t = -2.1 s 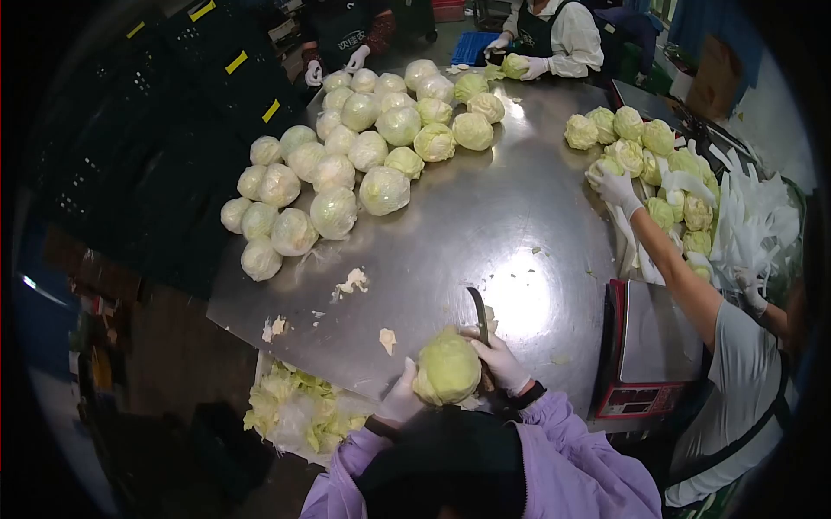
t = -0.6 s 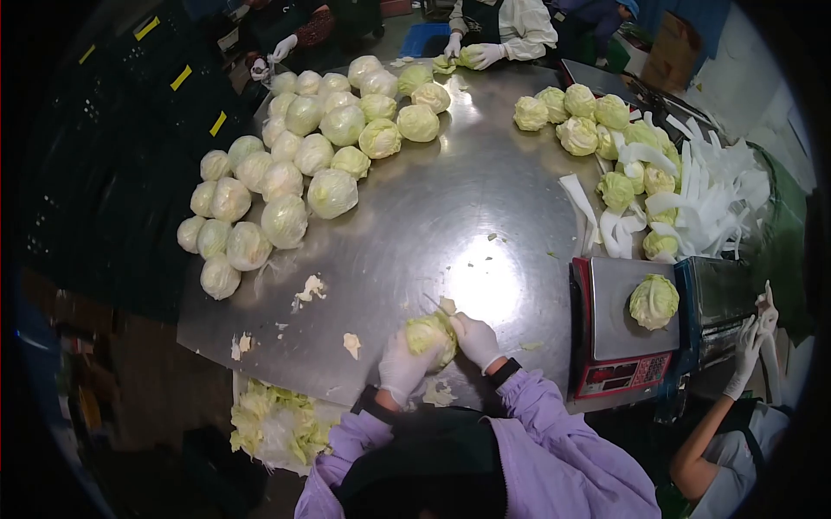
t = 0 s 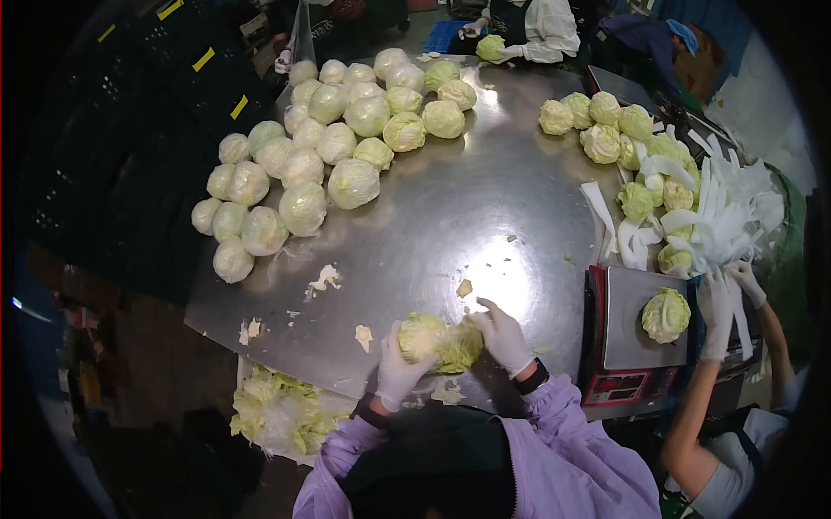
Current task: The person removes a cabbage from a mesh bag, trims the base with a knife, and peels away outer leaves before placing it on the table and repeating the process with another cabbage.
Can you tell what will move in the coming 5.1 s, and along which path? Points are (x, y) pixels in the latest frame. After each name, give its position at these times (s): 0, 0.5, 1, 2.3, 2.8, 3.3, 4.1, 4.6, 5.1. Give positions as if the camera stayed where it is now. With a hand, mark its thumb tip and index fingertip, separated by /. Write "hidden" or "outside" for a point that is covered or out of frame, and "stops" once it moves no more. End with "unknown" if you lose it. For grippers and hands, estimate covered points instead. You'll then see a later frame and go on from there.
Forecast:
curved knife: (470, 315) (442, 313) (453, 306) (440, 317) (589, 252) (580, 234) (387, 117) (453, 135) (425, 183)
green cabbage: (422, 339) (424, 354) (395, 354) (407, 344) (606, 209) (646, 236) stops
pale yellow cabbage: (404, 131) (404, 131) (404, 131) (404, 131) (404, 131) (404, 131) (401, 129) (405, 170) (400, 203)
bunch of cabbage leaves: (461, 345) (450, 374) (450, 374) (450, 374) (447, 317) (404, 321) hidden hidden hidden
left hand: (434, 358)/(395, 324) (418, 386)/(403, 336) (407, 373)/(378, 336) (378, 352)/(389, 322) (473, 379)/(478, 330) (433, 374)/(425, 328) (367, 373)/(326, 335) stops
right hand: (474, 321)/(474, 313) (443, 331)/(445, 329) (443, 332)/(454, 310) (444, 341)/(435, 316) (620, 232)/(592, 222) (581, 217)/(577, 212) (395, 133)/(393, 121) (441, 148)/(452, 138) (411, 188)/(411, 191)

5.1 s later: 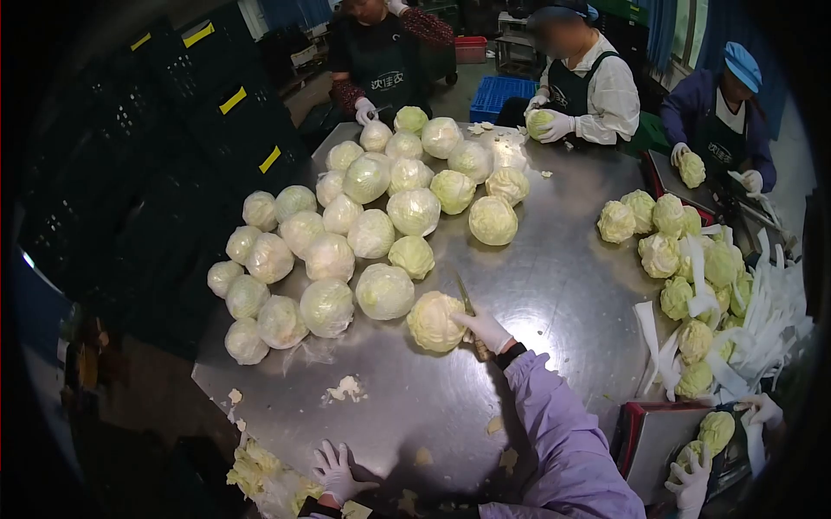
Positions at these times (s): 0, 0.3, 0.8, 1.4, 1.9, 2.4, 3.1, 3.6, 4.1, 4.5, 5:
curved knife: (469, 309) (468, 419) (462, 490) (454, 471) (450, 465) (470, 466) (447, 486) (501, 446) (433, 500) (471, 458) (412, 484)
pale yellow cabbage: (436, 322) (431, 435) (433, 495) (440, 490) (422, 495) (434, 499) (446, 495) (423, 504) (438, 506) (428, 512) (418, 513)
bunch of cabbage leaves: hidden hidden hidden hidden hidden hidden hidden (489, 472) (473, 452) (471, 462) (466, 453)
left hand: (379, 487)/(338, 446) (419, 479)/(379, 439) (444, 515)/(409, 477) (451, 508)/(420, 473) (408, 517)/(386, 481) outside/(417, 487) (463, 514)/(429, 477) outside/(403, 481) outside/(422, 488) outside/(416, 490) outside/(396, 493)
right hand: (452, 317)/(451, 313) (451, 433)/(447, 428) (472, 518)/(472, 500) (473, 499)/(473, 490) (456, 491)/(450, 474) (468, 490)/(463, 475) (462, 505)/(466, 484) (503, 463)/(500, 455) (445, 516)/(454, 492) (465, 475)/(468, 458) (420, 501)/(433, 490)

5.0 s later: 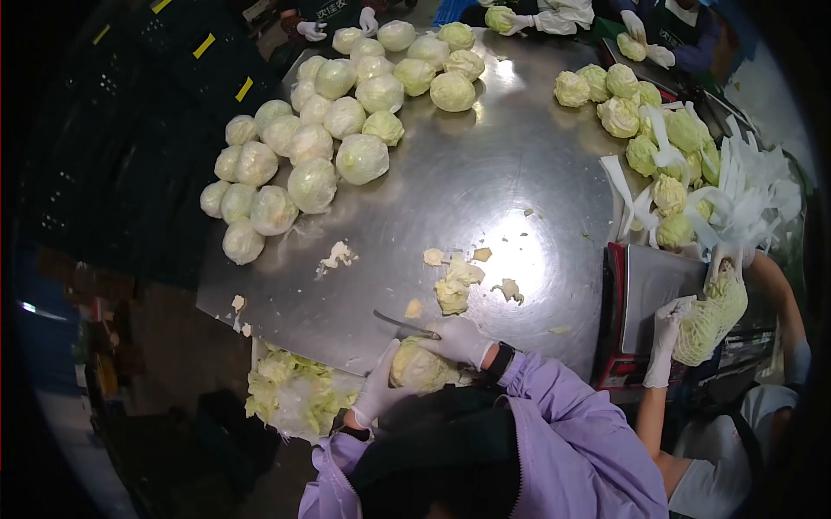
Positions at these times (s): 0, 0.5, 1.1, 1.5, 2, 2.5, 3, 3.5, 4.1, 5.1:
curved knife: (409, 328) (434, 340) (462, 293) (436, 293) (447, 302) (426, 311) (453, 286) (452, 284) (444, 297) hidden
pale yellow cabbage: (421, 366) (424, 356) (378, 355) (388, 330) (422, 331) (422, 325) (417, 332) (370, 338) (384, 322) (410, 338)
bunch of cabbage leaves: (456, 287) (456, 287) (450, 315) (474, 286) (474, 286) (474, 286) (474, 286) (452, 306) (479, 282) (479, 282)
left hand: (418, 391)/(395, 343) (440, 374)/(399, 331) (360, 350)/(367, 335) (357, 330)/(389, 312) (426, 351)/(396, 320) (444, 341)/(397, 310) (432, 353)/(384, 318) (367, 344)/(343, 328) (383, 334)/(357, 310) (415, 348)/(390, 311)
right hand: (420, 346)/(431, 335) (435, 360)/(431, 344) (468, 325)/(470, 314) (439, 330)/(439, 301) (442, 334)/(445, 318) (440, 324)/(444, 304) (460, 297)/(461, 296) (461, 295)/(463, 295) (417, 337)/(425, 295) (419, 310)/(423, 295)

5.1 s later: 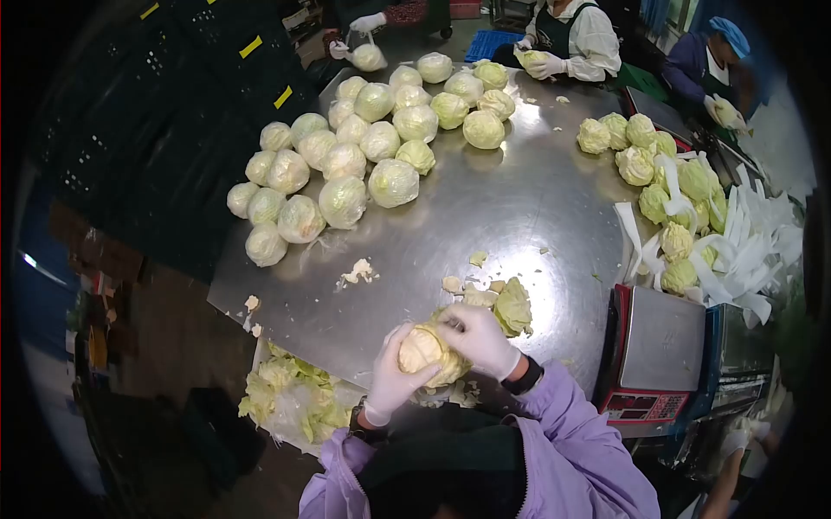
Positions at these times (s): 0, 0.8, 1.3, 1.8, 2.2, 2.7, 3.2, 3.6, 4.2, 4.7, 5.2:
curved knife: hidden (464, 308) (444, 304) (459, 320) (469, 306) (467, 301) (469, 356) (504, 299) (665, 246) (642, 221) (514, 183)
pale yellow cabbage: (428, 353) (412, 328) (407, 324) (403, 323) (424, 318) (412, 332) (416, 331) (431, 329) (676, 218) hidden hidden
bunch of cabbage leaves: (500, 306) (500, 306) (500, 306) (500, 306) (500, 306) (500, 306) (500, 306) (500, 306) (492, 319) (480, 316) (291, 376)
left hand: (432, 363)/(412, 327) (383, 333)/(405, 319) (402, 343)/(377, 325) (378, 335)/(394, 318) (401, 336)/(384, 317) (366, 327)/(410, 317) (376, 328)/(415, 317) (413, 336)/(419, 314) (468, 340)/(462, 313) (522, 343)/(522, 311) (338, 370)/(315, 355)
right hand: (441, 327)/(446, 315) (445, 353)/(447, 336) (427, 338)/(447, 310) (455, 353)/(456, 333) (445, 332)/(452, 300) (457, 337)/(451, 313) (460, 383)/(451, 366) (475, 338)/(470, 314) (686, 232)/(671, 228) (638, 213)/(634, 207) (507, 199)/(504, 188)

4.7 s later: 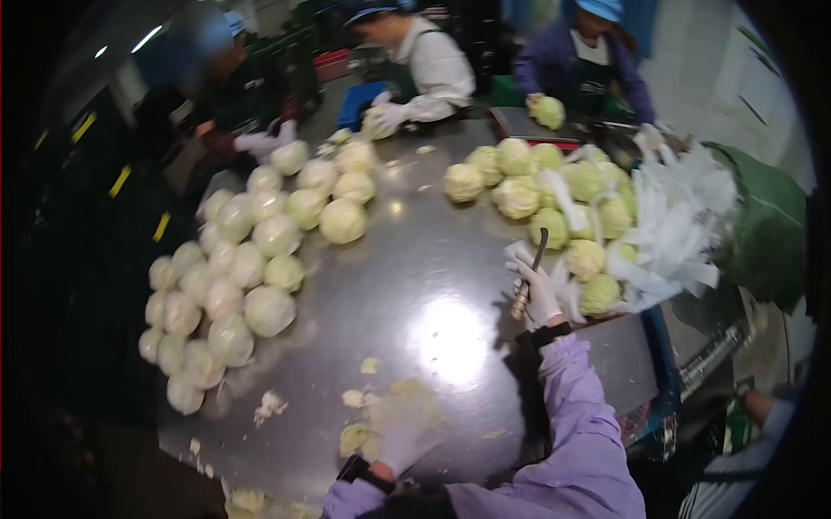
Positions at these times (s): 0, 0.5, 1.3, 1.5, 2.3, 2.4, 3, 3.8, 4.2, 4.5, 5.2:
curved knife: (532, 270) (377, 282) (321, 312) (337, 371) (364, 466) (367, 465) (371, 455) (362, 434) (359, 423) (356, 413) (351, 414)
small light green cabbage: (283, 274) (283, 274) (307, 275) (321, 325) (353, 467) (353, 465) (354, 476) (350, 471) (348, 477) (352, 480) (327, 489)
bunch of cabbage leaves: (390, 422) (253, 510) hidden hidden hidden hidden hidden hidden hidden hidden hidden
bunch of cabbage leaves: hidden hidden hidden hidden hidden hidden hidden hidden (360, 460) (357, 443) (355, 447)
left hand: (437, 440)/(426, 410) (287, 496)/(263, 487) (311, 488)/(261, 476) (305, 488)/(261, 474) (362, 476)/(333, 460) (361, 471)/(330, 457) (362, 486)/(327, 466) (355, 494)/(324, 465) (343, 500)/(319, 470) (340, 499)/(322, 472) (292, 482)/(313, 466)
right hand: (524, 266)/(520, 256) (374, 304)/(371, 289) (322, 265)/(301, 280) (331, 310)/(301, 334) (392, 482)/(385, 469) (400, 484)/(395, 475) (386, 462)/(387, 455) (369, 449)/(376, 448) (365, 452)/(368, 446) (369, 443)/(371, 418) (358, 444)/(361, 431)

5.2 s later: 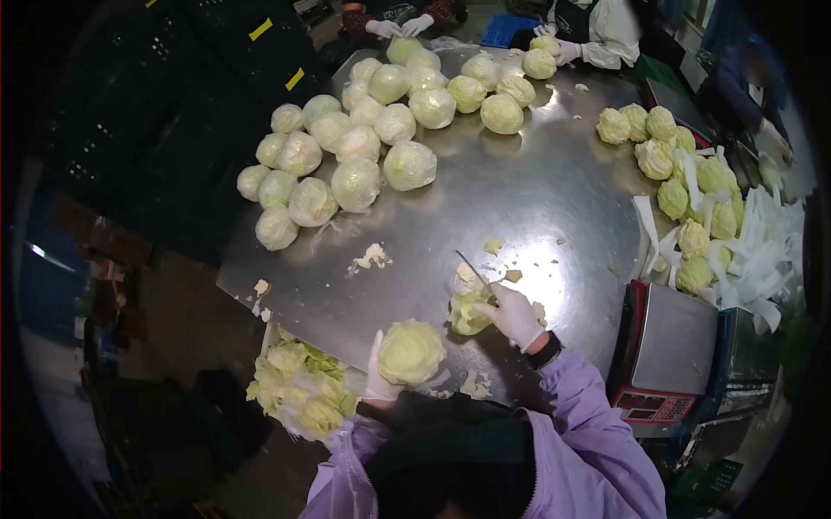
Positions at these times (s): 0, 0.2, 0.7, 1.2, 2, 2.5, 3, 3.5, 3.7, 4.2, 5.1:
curved knife: (478, 276) (466, 299) (677, 267) (709, 248) (418, 145) (407, 220) (493, 317) (575, 311) (547, 308) (497, 318) (484, 295)
small light green cabbage: (410, 353) (429, 330) (695, 240) hidden hidden hidden hidden hidden hidden hidden hidden
large pale cabbage: (409, 166) (409, 166) (409, 166) (409, 166) (407, 166) (413, 207) (455, 329) (487, 364) (480, 365) (462, 332) (450, 329)
clear plastic bag: (409, 166) (409, 166) (409, 166) (409, 166) (407, 166) (413, 207) (455, 329) (496, 356) (479, 355) (432, 335) (358, 359)
bunch of cabbage leaves: (469, 311) (477, 290) (480, 317) (473, 310) hidden hidden hidden hidden hidden hidden hidden
left hand: (383, 332)/(413, 321) (394, 319)/(420, 305) (493, 356)/(491, 323) (498, 346)/(501, 313) (379, 354)/(328, 333) (378, 353)/(329, 331) (455, 348)/(425, 297) (483, 354)/(478, 329) (460, 342)/(462, 337) (411, 349)/(417, 375) (369, 354)/(361, 358)
right hand: (473, 309)/(477, 299) (462, 332)/(468, 302) (711, 257)/(695, 239) (718, 234)/(705, 224) (408, 157)/(417, 138) (415, 234)/(418, 231) (474, 344)/(479, 349) (557, 328)/(556, 337) (524, 331)/(528, 337) (483, 348)/(488, 319) (475, 329)/(478, 308)

